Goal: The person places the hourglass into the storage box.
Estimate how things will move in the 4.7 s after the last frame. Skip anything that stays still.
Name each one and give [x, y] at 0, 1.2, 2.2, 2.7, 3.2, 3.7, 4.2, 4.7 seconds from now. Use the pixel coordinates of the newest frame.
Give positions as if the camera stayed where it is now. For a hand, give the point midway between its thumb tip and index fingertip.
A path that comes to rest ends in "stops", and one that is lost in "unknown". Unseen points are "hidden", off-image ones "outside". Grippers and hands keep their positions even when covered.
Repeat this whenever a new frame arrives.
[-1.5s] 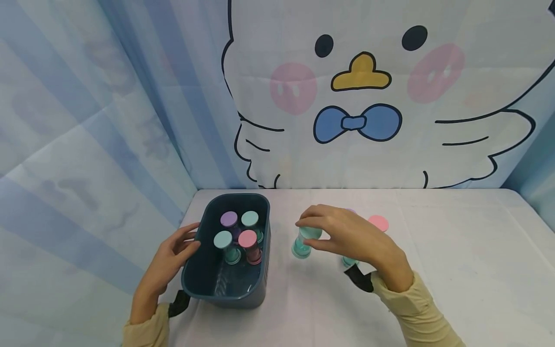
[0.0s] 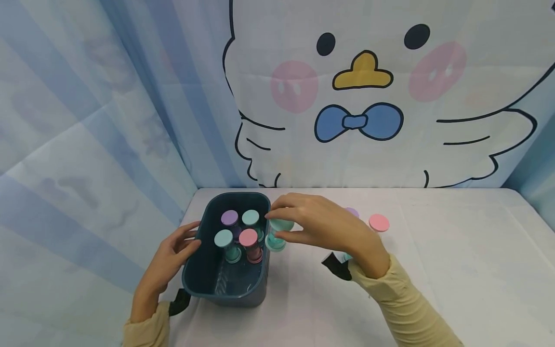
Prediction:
mint green hourglass: [278, 234] [250, 232] [236, 236] [227, 242] [225, 247] [224, 252] [225, 258] [227, 263]
right hand: [275, 229] [245, 227] [226, 231] [216, 237] [210, 243] [212, 248] [211, 253] [214, 260]

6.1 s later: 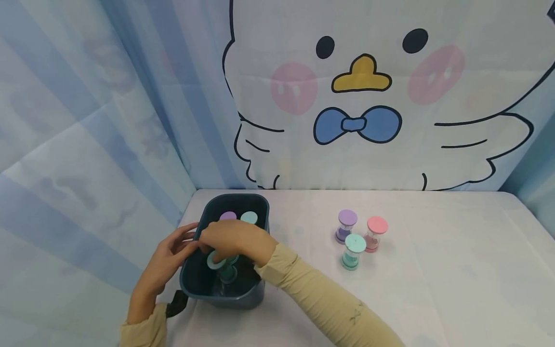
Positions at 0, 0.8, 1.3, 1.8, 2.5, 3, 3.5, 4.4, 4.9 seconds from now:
right hand: [213, 259] [226, 251] [241, 241] [263, 238] [302, 238] [323, 237] [339, 240] [347, 246] [346, 245]

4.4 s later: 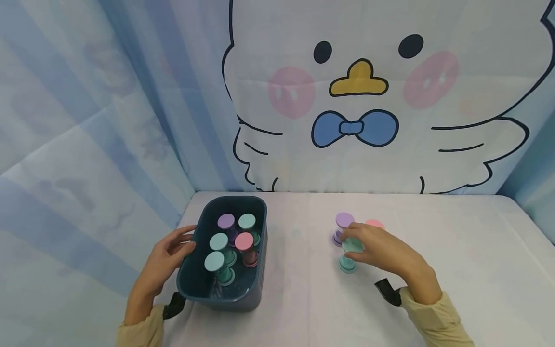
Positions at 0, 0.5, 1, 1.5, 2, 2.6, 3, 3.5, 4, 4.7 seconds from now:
mint green hourglass: [350, 254] [348, 253] [342, 250] [329, 239] [310, 230] [283, 222] [263, 225] [247, 241] [244, 253] [242, 264]
right hand: [344, 248] [343, 248] [339, 244] [327, 235] [311, 227] [285, 220] [265, 223] [245, 237] [239, 249] [237, 261]

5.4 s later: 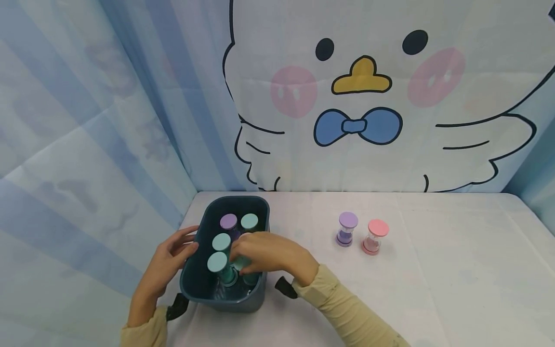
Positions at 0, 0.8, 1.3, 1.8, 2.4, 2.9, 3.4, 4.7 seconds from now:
right hand: [239, 269] [240, 268] [241, 256] [260, 243] [293, 229] [320, 222] [336, 222] [340, 223]

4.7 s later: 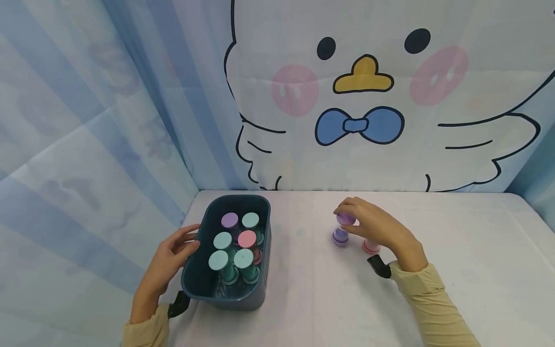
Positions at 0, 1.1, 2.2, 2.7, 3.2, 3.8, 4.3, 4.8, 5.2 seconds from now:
purple hourglass: [343, 227] [313, 224] [285, 227] [265, 235] [253, 247] [246, 263] [246, 272] [245, 277] [242, 280]
right hand: [340, 222] [316, 216] [288, 216] [268, 224] [252, 237] [243, 252] [241, 261] [239, 272] [237, 281]

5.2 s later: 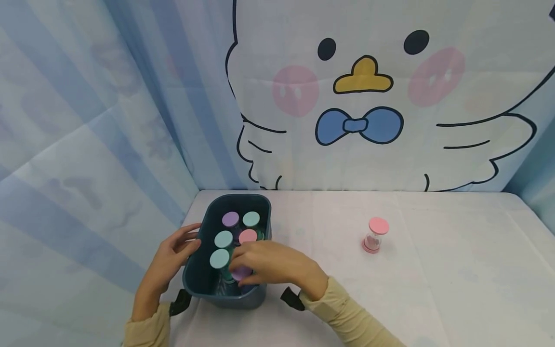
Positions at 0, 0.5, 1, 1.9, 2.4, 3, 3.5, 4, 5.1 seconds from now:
right hand: [238, 279] [239, 281] [242, 274] [264, 252] [287, 241] [314, 234] [334, 226] [352, 221] [369, 226]

